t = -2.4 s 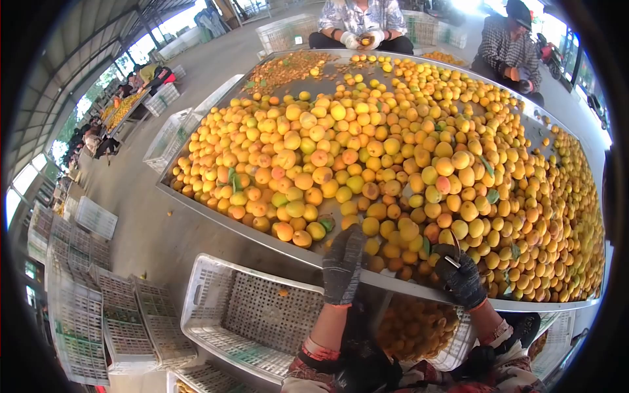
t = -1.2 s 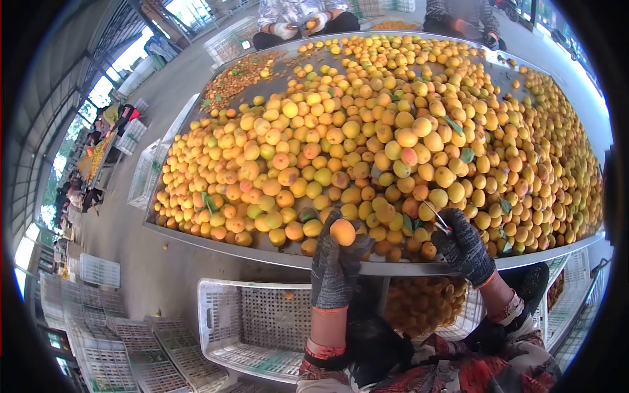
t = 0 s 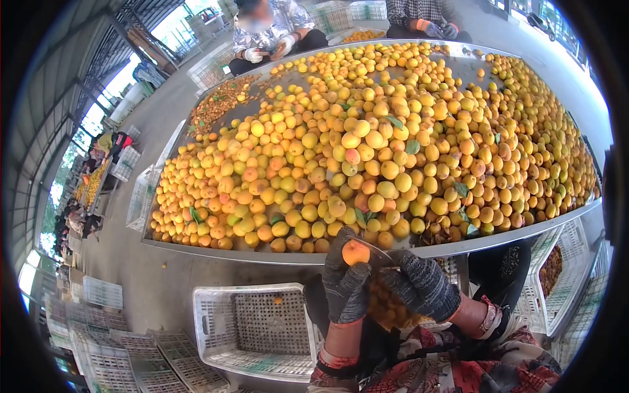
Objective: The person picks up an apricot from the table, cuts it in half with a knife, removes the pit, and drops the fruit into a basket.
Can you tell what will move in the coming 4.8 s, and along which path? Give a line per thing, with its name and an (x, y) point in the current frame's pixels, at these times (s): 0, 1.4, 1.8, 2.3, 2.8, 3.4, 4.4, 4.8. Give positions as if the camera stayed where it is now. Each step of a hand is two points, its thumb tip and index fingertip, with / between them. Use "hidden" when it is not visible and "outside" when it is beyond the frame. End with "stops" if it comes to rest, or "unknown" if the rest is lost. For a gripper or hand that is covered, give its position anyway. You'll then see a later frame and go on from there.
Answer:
curved knife: (375, 251) (386, 260) (390, 256) (389, 251) (383, 253) (387, 255) (407, 240) (382, 271)
orange blushed apricot: (356, 253) (374, 265) (383, 263) (385, 258) (375, 256) (382, 257) (376, 268) (370, 267)
left hand: (365, 266)/(344, 237) (375, 274)/(365, 254) (385, 274)/(375, 255) (391, 268)/(380, 252) (378, 265)/(377, 249) (379, 265)/(378, 254) (371, 269)/(363, 256) (359, 268)/(372, 261)
right hand: (393, 288)/(389, 260) (402, 297)/(395, 278) (404, 298)/(396, 276) (393, 297)/(391, 269) (392, 295)/(388, 268) (399, 299)/(388, 274) (415, 280)/(409, 259) (405, 308)/(394, 292)

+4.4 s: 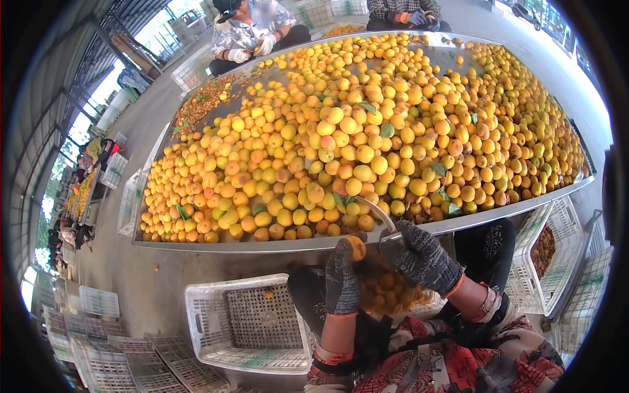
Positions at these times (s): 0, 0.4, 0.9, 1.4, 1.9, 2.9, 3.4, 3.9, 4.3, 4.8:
curved knife: (382, 217) (361, 250) (359, 252) (366, 246) (364, 245) (374, 247) (408, 239) (449, 180) (453, 184) (424, 205)
orange blushed apricot: (355, 249) (348, 247) (347, 250) (358, 245) (356, 242) (349, 249) (346, 253) (370, 258) (377, 261) (377, 260)
left hand: (349, 249)/(342, 237) (337, 248)/(351, 242) (337, 253)/(350, 245) (360, 249)/(359, 239) (353, 243)/(361, 243) (359, 254)/(365, 251) (336, 251)/(349, 242) (380, 254)/(369, 242) (387, 255)/(377, 248) (373, 249)/(391, 245)
right hand: (393, 257)/(386, 236) (387, 288)/(374, 271) (380, 291)/(371, 273) (377, 276)/(371, 251) (377, 277)/(368, 254) (374, 282)/(369, 254) (394, 275)/(390, 254) (428, 206)/(416, 186) (421, 206)/(414, 196) (387, 233)/(383, 222)

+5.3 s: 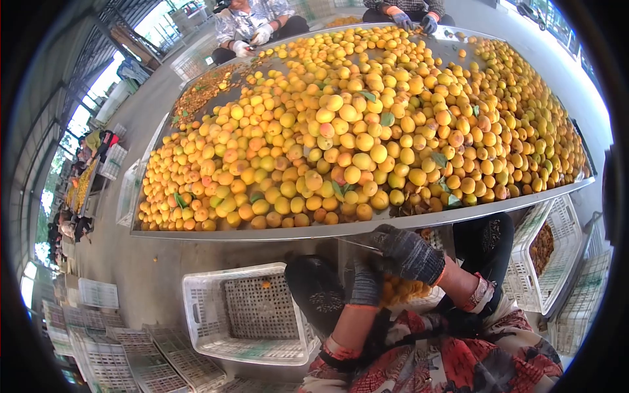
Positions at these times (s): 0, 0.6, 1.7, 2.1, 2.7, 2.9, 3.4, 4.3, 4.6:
curved knife: (366, 247) (388, 173) (368, 218) (387, 201) (356, 236) (353, 243) (356, 249) (355, 228) (350, 226)
yellow apricot: (379, 200) (377, 199) (361, 227) (334, 237) (336, 245) (338, 247) (342, 253) (342, 231) (340, 230)
left hand: (352, 237)/(369, 230) (374, 253)/(375, 245) (364, 235)/(356, 218) (325, 248)/(323, 226) (328, 257)/(329, 227) (331, 260)/(334, 228) (336, 264)/(341, 234) (339, 237)/(341, 228) (338, 237)/(339, 225)
right hand: (376, 262)/(365, 243) (387, 194)/(387, 181) (377, 250)/(371, 205) (403, 228)/(398, 207) (385, 267)/(374, 248) (381, 274)/(371, 262) (389, 280)/(371, 269) (382, 263)/(367, 246) (372, 268)/(357, 246)

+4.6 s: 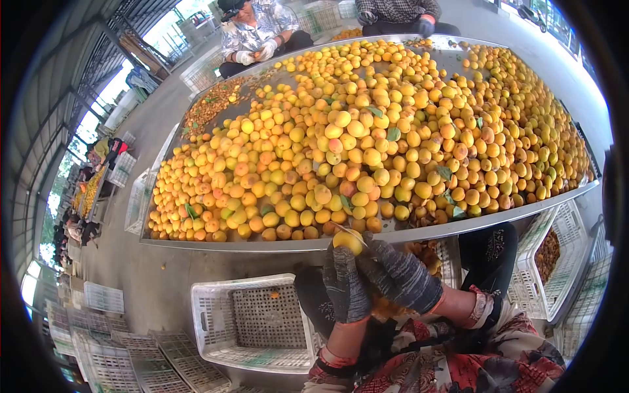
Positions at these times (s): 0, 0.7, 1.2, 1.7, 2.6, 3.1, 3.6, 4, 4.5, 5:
curved knife: (358, 239) (361, 240) (364, 248) (368, 252) (365, 247) (368, 240) (369, 250) (369, 250) (370, 249) (367, 258)
yellow apricot: (348, 243) (351, 240) (355, 253) (360, 255) (356, 257) (359, 249) (360, 254) (362, 251) (363, 253) (365, 260)
left hand: (346, 250)/(347, 238) (347, 249)/(348, 242) (358, 262)/(351, 244) (367, 267)/(357, 244) (362, 262)/(359, 246) (366, 252)/(362, 243) (371, 253)/(366, 244) (373, 255)/(360, 238) (373, 260)/(366, 246) (379, 258)/(370, 247)
right hand: (378, 279)/(364, 258) (385, 285)/(371, 262) (392, 276)/(376, 259) (392, 283)/(375, 258) (392, 274)/(378, 254) (388, 276)/(379, 258) (395, 278)/(379, 269) (393, 281)/(379, 266) (389, 291)/(383, 263) (380, 293)/(383, 275)

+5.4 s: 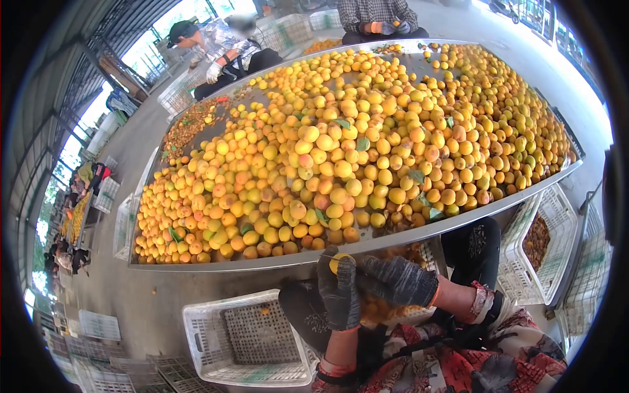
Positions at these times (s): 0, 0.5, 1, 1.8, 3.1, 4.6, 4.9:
curved knife: (346, 259) (352, 260) (349, 256) (353, 257) (357, 262) (354, 264) (360, 265)
yellow apricot: (340, 263) (349, 261) (340, 256) (347, 255) (346, 262) (347, 263) (312, 261)
left hand: (345, 262)/(341, 254) (347, 263)/(347, 253) (327, 262)/(332, 252) (343, 260)/(341, 250) (356, 271)/(342, 253) (354, 267)/(343, 252) (318, 262)/(314, 255)
right hand: (368, 295)/(355, 279) (373, 282)/(359, 275) (368, 284)/(352, 272) (369, 284)/(359, 264) (383, 284)/(365, 265) (383, 301)/(362, 275) (383, 292)/(371, 273)

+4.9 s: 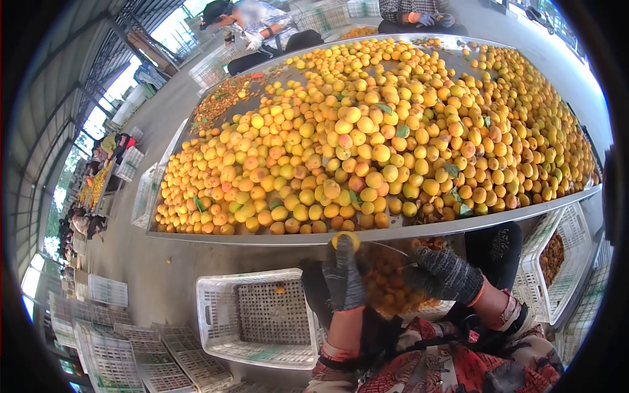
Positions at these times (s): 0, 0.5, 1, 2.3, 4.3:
curved knife: (393, 250) (424, 227) (473, 197) (459, 196) (417, 228)
orange apricot: hidden hidden hidden (416, 218) (421, 237)
left hand: (351, 242)/(347, 235) (297, 213)/(305, 212) (347, 210)/(343, 202) (420, 229)/(413, 206) (428, 240)/(421, 229)
right hand: (412, 280)/(403, 260) (442, 251)/(434, 233) (475, 224)/(477, 211) (460, 244)/(469, 208) (435, 281)/(425, 263)

